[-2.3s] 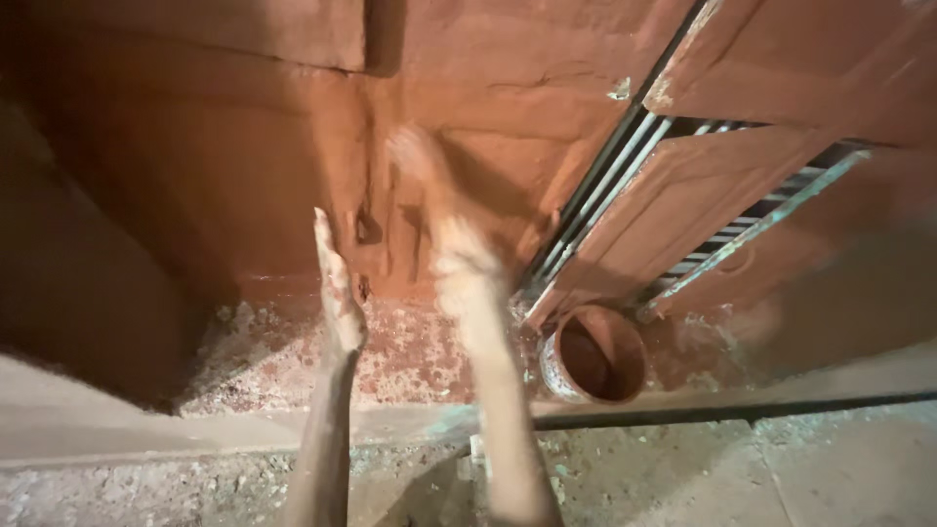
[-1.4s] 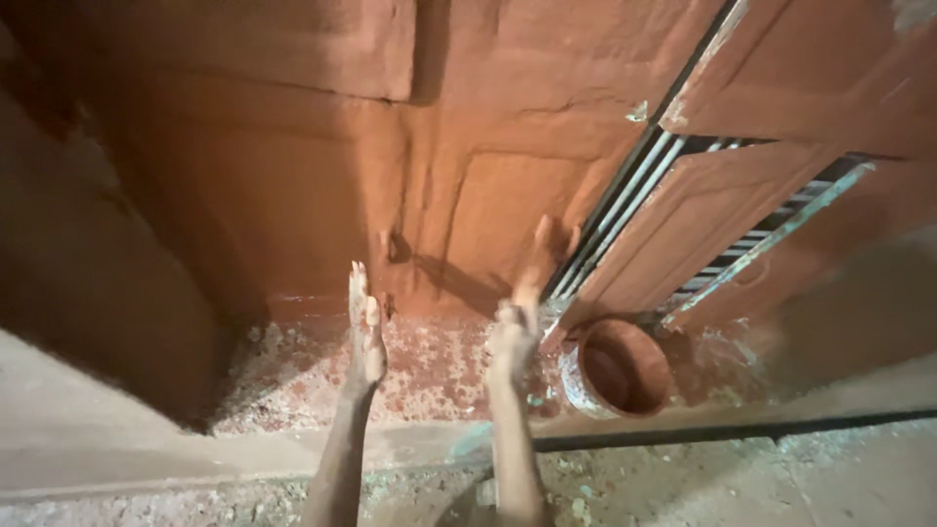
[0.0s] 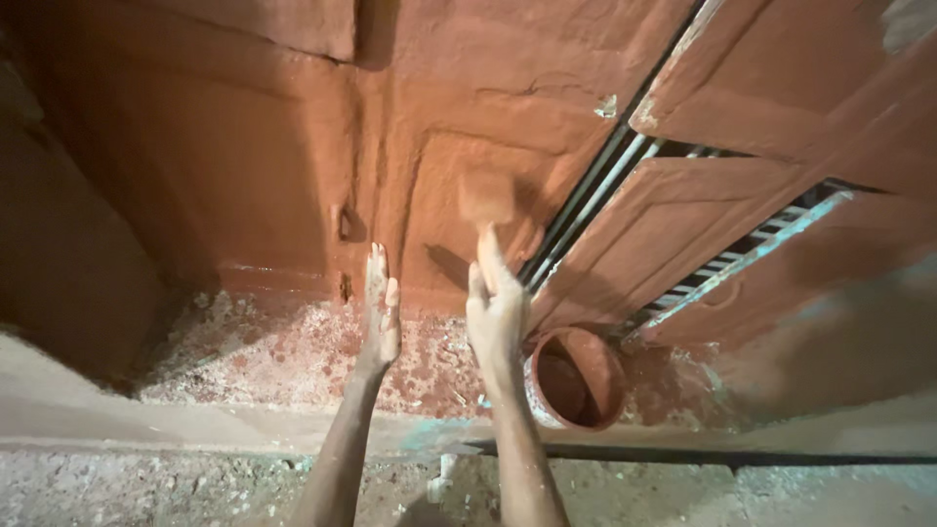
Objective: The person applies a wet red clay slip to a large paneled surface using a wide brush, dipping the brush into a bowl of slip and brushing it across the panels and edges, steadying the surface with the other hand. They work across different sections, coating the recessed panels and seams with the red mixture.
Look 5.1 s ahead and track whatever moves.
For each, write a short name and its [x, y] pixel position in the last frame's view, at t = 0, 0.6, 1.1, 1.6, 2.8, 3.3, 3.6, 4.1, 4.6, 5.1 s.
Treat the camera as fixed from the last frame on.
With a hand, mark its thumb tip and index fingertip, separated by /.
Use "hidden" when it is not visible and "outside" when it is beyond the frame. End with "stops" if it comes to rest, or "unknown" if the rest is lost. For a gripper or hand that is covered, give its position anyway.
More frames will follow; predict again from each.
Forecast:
wide paint brush with wooden handle: [488, 220] [412, 314] [362, 260] [380, 157] [526, 170] [455, 177] [580, 191] [535, 175] [444, 306] [420, 303]
left hand: [394, 285]/[380, 250] [372, 286]/[360, 250] [326, 279]/[318, 241] [300, 269]/[292, 231] [347, 201]/[328, 145] [363, 184]/[339, 124] [428, 236]/[410, 188] [440, 254]/[420, 212] [417, 271]/[395, 225] [390, 281]/[362, 234]
right hand: [476, 273]/[491, 234] [408, 347]/[409, 320] [357, 316]/[368, 276] [360, 238]/[391, 193] [517, 226]/[538, 184] [471, 242]/[485, 200] [553, 259]/[583, 226] [526, 238]/[542, 195] [452, 330]/[458, 291] [417, 347]/[434, 313]

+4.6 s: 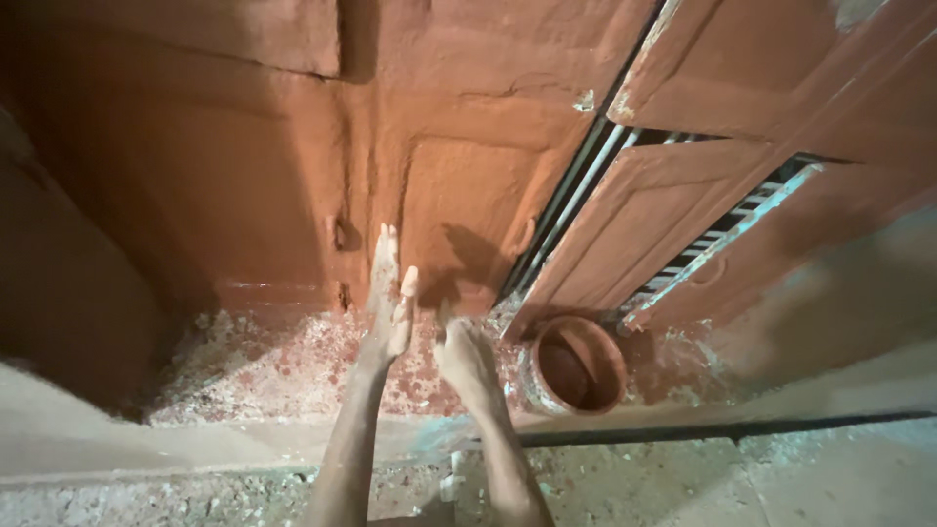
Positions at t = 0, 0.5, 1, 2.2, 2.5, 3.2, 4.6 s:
wide paint brush with wooden handle: [442, 305] [419, 304] [429, 230] [598, 431] [630, 406] [552, 382] [560, 381]
left hand: [414, 272]/[388, 229] [389, 284]/[357, 241] [378, 285]/[350, 244] [512, 413]/[499, 387] [540, 408]/[519, 387] [555, 395]/[525, 373] [547, 401]/[518, 378]
right hand: [452, 327]/[455, 288] [419, 347]/[433, 311] [426, 291]/[438, 259] [601, 486]/[602, 463] [644, 453]/[651, 432] [557, 388]/[556, 382] [568, 374]/[566, 371]

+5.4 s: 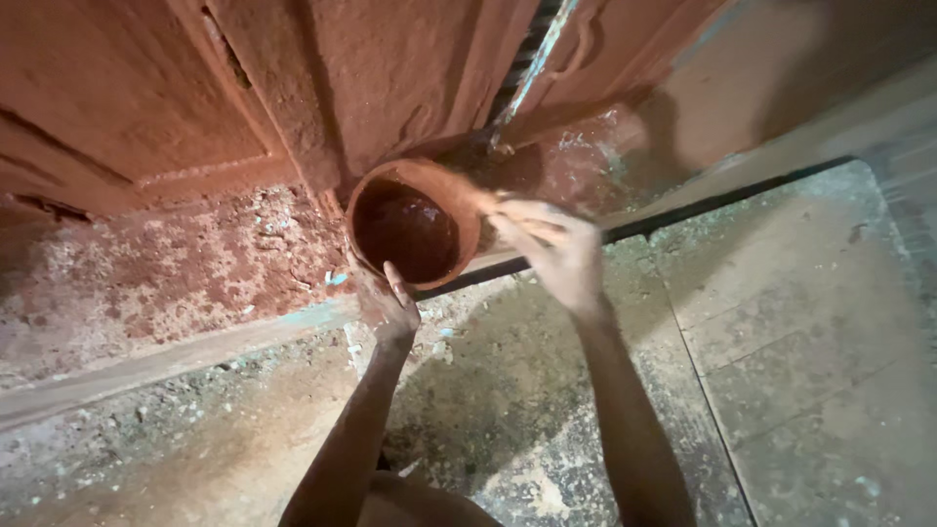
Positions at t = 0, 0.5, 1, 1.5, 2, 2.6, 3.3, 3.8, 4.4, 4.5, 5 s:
wide paint brush with wooden handle: [471, 198] [446, 249] [468, 249] [527, 251] [510, 244] [481, 232] [440, 263] [417, 255] outside outside outside
left hand: [394, 273]/[365, 251] [390, 271]/[349, 253] [389, 270]/[351, 251] [390, 270]/[350, 252] [387, 273]/[346, 255] [386, 266]/[358, 248] [357, 258]/[309, 230] [188, 369]/[181, 345] outside outside outside
right hand: [501, 225]/[501, 205] [475, 279]/[479, 268] [506, 300]/[509, 287] [587, 330]/[603, 317] [553, 300]/[567, 290] [530, 288]/[530, 282] [471, 309]/[462, 308] [414, 299]/[416, 285] outside outside outside

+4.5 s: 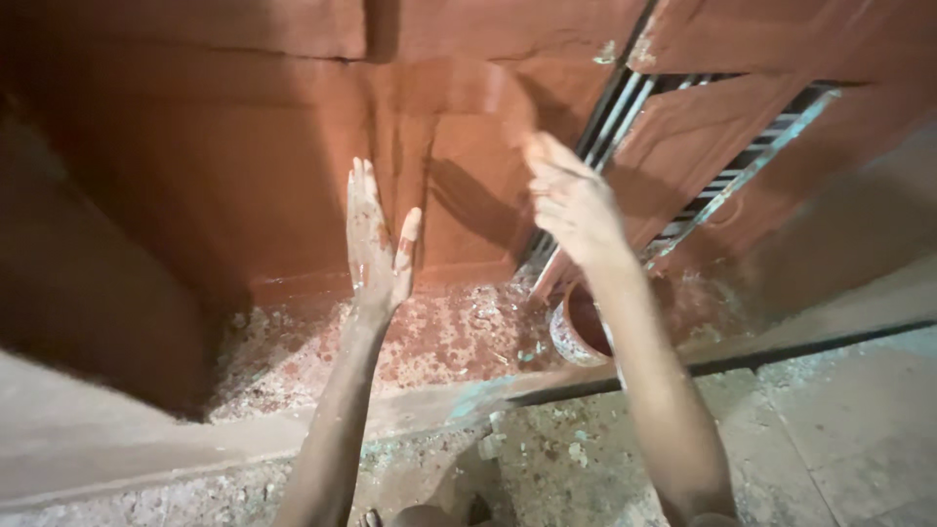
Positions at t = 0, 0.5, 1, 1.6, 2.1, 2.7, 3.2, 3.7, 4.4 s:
wide paint brush with wooden handle: [518, 123] [523, 133] [313, 152] [562, 155] [446, 171] [387, 201] [594, 171] [528, 256] [483, 299]
left hand: [414, 214]/[363, 169] [361, 215]/[305, 180] [314, 227]/[257, 181] [393, 207]/[353, 165] [358, 235]/[327, 196] [359, 247]/[327, 208] [444, 242]/[418, 209] [467, 266]/[440, 234] [456, 254]/[430, 222]
right hand: [546, 177]/[540, 133] [506, 172]/[531, 128] [322, 225]/[334, 169] [552, 199]/[571, 157] [473, 224]/[472, 196] [415, 253]/[419, 202] [593, 232]/[615, 186] [538, 302]/[533, 260] [490, 315]/[485, 317]

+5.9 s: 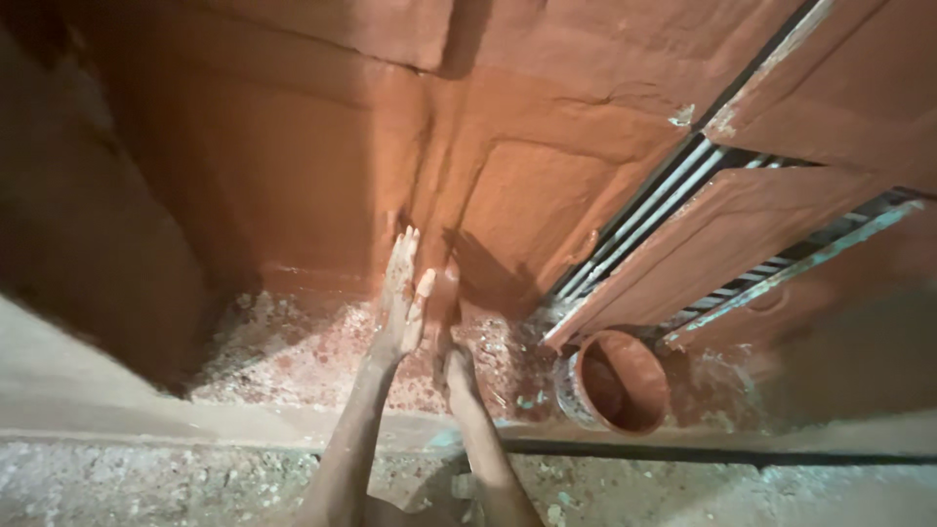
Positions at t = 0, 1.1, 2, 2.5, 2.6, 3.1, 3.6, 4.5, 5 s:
wide paint brush with wooden handle: [447, 305] [416, 150] [372, 139] [243, 137] [314, 134] [100, 90] [361, 146] [235, 184] [361, 194]
left hand: [428, 274]/[411, 234] [341, 274]/[320, 227] [189, 214]/[182, 146] [222, 210]/[239, 235] [218, 224]/[233, 228] [218, 225]/[247, 219] [182, 234]/[199, 206] [183, 252]/[238, 271] [232, 260]/[248, 301]
right hand: [447, 325]/[436, 339] [418, 192]/[403, 184] [348, 191]/[387, 150] [234, 188]/[266, 131] [278, 173]/[329, 128] [126, 153]/[129, 120] [330, 188]/[381, 124] [212, 223]/[240, 223] [307, 251]/[367, 202]

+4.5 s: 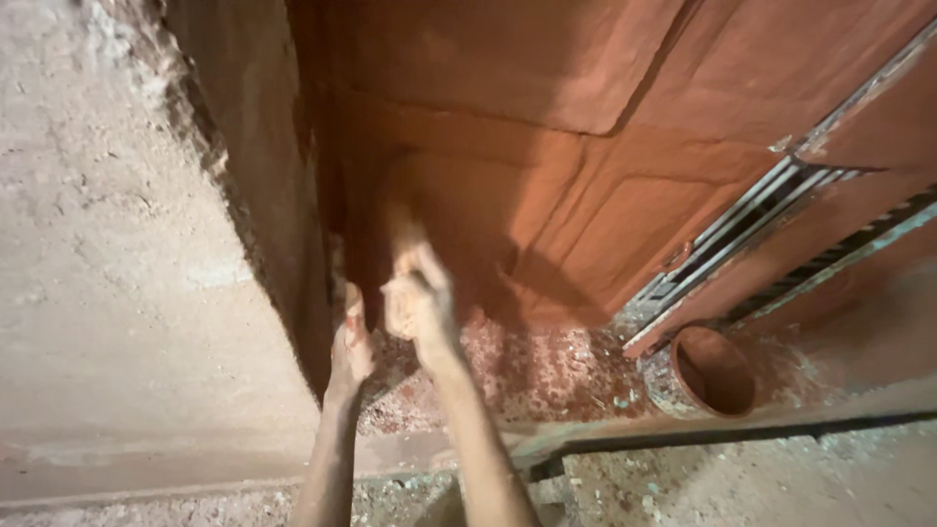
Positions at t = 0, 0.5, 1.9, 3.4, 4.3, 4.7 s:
wide paint brush with wooden handle: [406, 239] [502, 234] [399, 182] [454, 306] [516, 317] [559, 268]
left hand: [353, 302]/[379, 312] [370, 304]/[380, 338] [359, 319]/[375, 311] [460, 317]/[442, 279] [477, 315]/[465, 288] [482, 318]/[469, 291]
right hand: [396, 274]/[405, 271] [461, 288]/[505, 240] [391, 266]/[399, 251] [482, 329]/[458, 331] [527, 337]/[517, 344] [574, 305]/[552, 308]

